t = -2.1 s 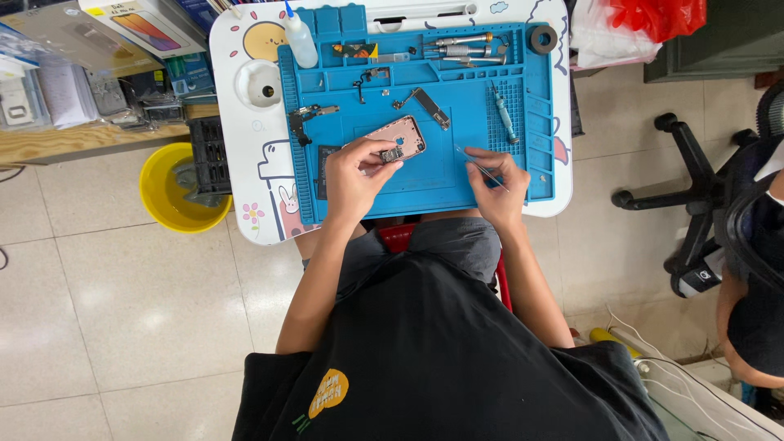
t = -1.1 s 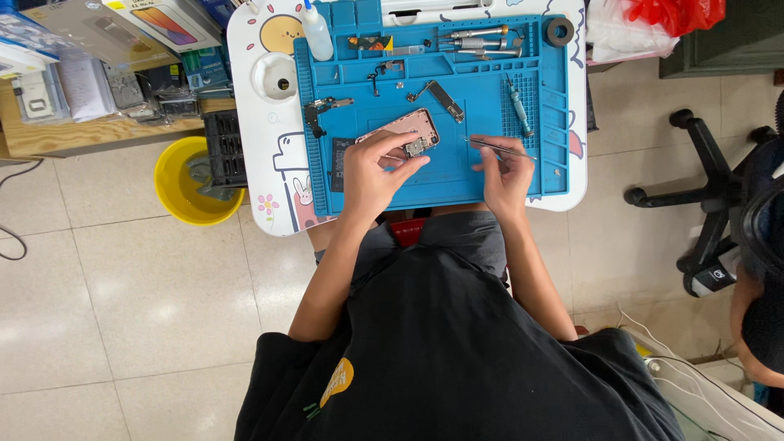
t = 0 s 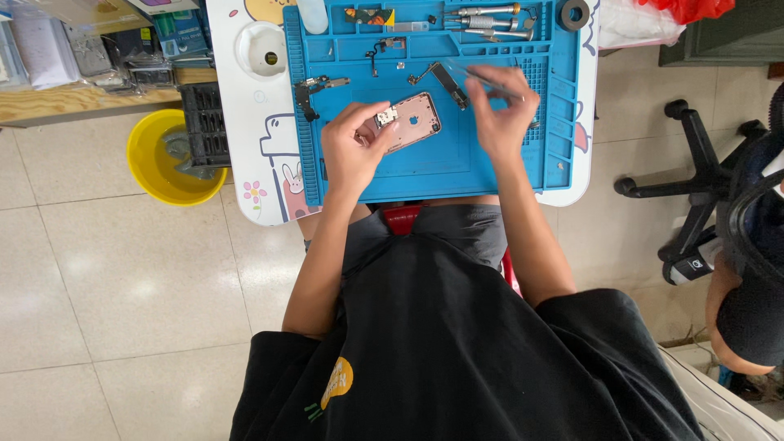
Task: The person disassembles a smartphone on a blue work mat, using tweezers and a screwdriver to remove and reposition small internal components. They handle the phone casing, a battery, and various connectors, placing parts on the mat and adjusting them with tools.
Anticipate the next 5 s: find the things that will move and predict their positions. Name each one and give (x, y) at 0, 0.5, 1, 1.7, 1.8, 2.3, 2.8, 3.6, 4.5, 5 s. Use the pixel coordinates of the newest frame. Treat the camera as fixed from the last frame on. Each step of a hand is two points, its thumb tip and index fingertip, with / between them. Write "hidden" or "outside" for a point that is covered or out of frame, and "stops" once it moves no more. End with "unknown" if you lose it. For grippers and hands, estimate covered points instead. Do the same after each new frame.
small metal phone speaker module: (386, 118) (384, 115) (385, 115) (385, 116) (386, 115) (386, 115) (386, 115) (415, 141) (419, 149) (419, 151)
curved metal tweezers: (486, 82) (449, 42) (447, 43) (466, 52) (479, 70) (521, 163) (519, 183) (488, 166) (495, 169) (500, 172)
left hand: (396, 123)/(389, 105) (393, 120)/(386, 106) (394, 120)/(387, 105) (393, 121)/(387, 106) (396, 120)/(388, 106) (393, 119)/(389, 104) (392, 118)/(389, 103) (425, 144)/(417, 125) (431, 153)/(423, 134) (432, 154)/(422, 134)
right hand: (468, 78)/(468, 70) (435, 44)/(435, 34) (431, 44)/(432, 35) (453, 55)/(452, 46) (469, 76)/(467, 68) (499, 182)/(520, 170) (488, 201)/(512, 191) (460, 156)/(466, 163) (462, 159)/(471, 163) (467, 170)/(481, 169)

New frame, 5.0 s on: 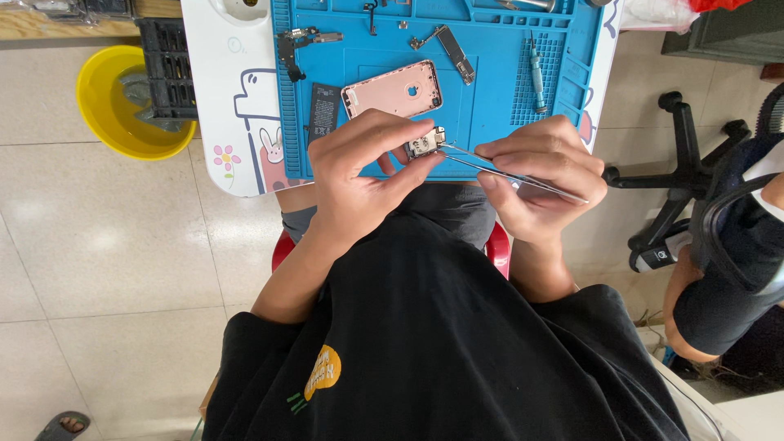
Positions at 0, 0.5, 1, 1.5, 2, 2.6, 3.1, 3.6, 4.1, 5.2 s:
small metal phone speaker module: (425, 143) (426, 143) (424, 142) (427, 148) (403, 133) (406, 137) (416, 139) (427, 149) stops
curved metal tweezers: (513, 175) (500, 181) (501, 184) (505, 186) (542, 173) (536, 171) (529, 176) (490, 193) (487, 198) (500, 190)
left hand: (439, 147)/(432, 125) (436, 144)/(434, 121) (438, 147)/(430, 121) (435, 147)/(435, 130) (423, 156)/(409, 110) (428, 161)/(415, 112) (432, 156)/(419, 115) (442, 147)/(437, 129) (435, 145)/(438, 131) (432, 139)/(435, 128)
right hand: (476, 169)/(491, 168) (464, 167)/(477, 170) (468, 170)/(478, 180) (474, 178)/(485, 183) (511, 169)/(527, 165) (502, 169)/(529, 161) (493, 176)/(510, 169) (469, 181)/(476, 184) (462, 180)/(463, 181) (473, 176)/(474, 175)

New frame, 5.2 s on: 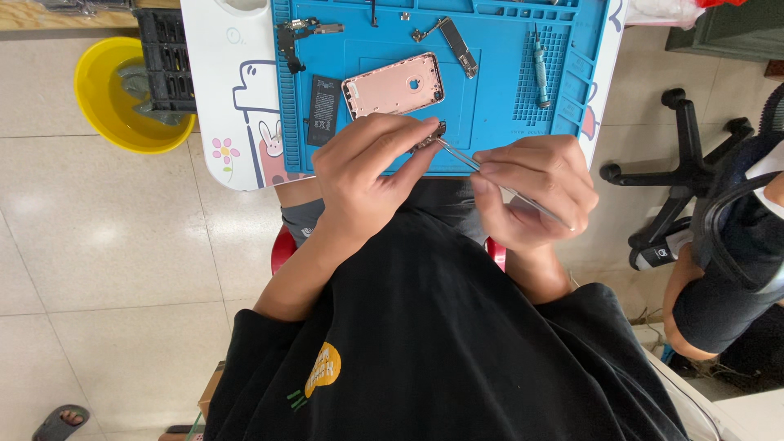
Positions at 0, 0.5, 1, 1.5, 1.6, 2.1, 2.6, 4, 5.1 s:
small metal phone speaker module: (429, 137) (391, 103) (384, 104) (397, 112) (405, 119) (433, 167) (435, 169) (428, 167) (360, 107)
curved metal tweezers: (505, 185) (493, 110) (443, 108) (528, 129) (541, 149) (515, 229) (502, 235) (492, 224) (436, 103)
left hand: (436, 133)/(439, 121) (400, 106)/(393, 85) (399, 109)/(388, 90) (414, 118)/(401, 97) (421, 127)/(407, 105) (453, 177)/(440, 151) (449, 176)/(440, 153) (443, 172)/(437, 151) (378, 115)/(363, 90)
right hand: (477, 171)/(478, 170) (475, 99)/(468, 99) (430, 103)/(428, 104) (508, 122)/(510, 118) (520, 140)/(526, 141) (479, 215)/(494, 215) (461, 215)/(476, 213) (461, 194)/(465, 206) (423, 94)/(418, 98)

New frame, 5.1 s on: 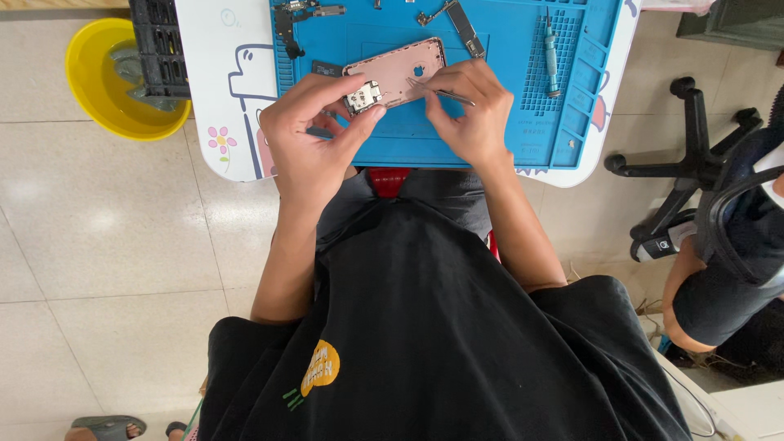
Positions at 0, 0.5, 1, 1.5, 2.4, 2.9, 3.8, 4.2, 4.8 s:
small metal phone speaker module: (363, 97) (361, 94) (360, 95) (362, 94) (371, 99) (398, 125) (404, 129) (399, 126) (400, 109)
curved metal tweezers: (441, 92) (471, 86) (456, 93) (446, 91) (481, 122) (464, 163) (501, 162) (524, 156) (525, 162)
left hand: (381, 106)/(365, 79) (379, 103)/(363, 76) (376, 101)/(363, 77) (377, 101)/(364, 77) (387, 109)/(373, 81) (417, 134)/(403, 111) (418, 138)/(410, 111) (416, 144)/(411, 106) (382, 114)/(423, 92)
right hand: (428, 83)/(423, 87) (456, 76)/(451, 87) (441, 87)/(437, 93) (432, 85)/(428, 90) (456, 108)/(455, 112) (439, 139)/(435, 152) (465, 153)/(477, 157) (494, 151)/(504, 151) (493, 159)/(505, 157)

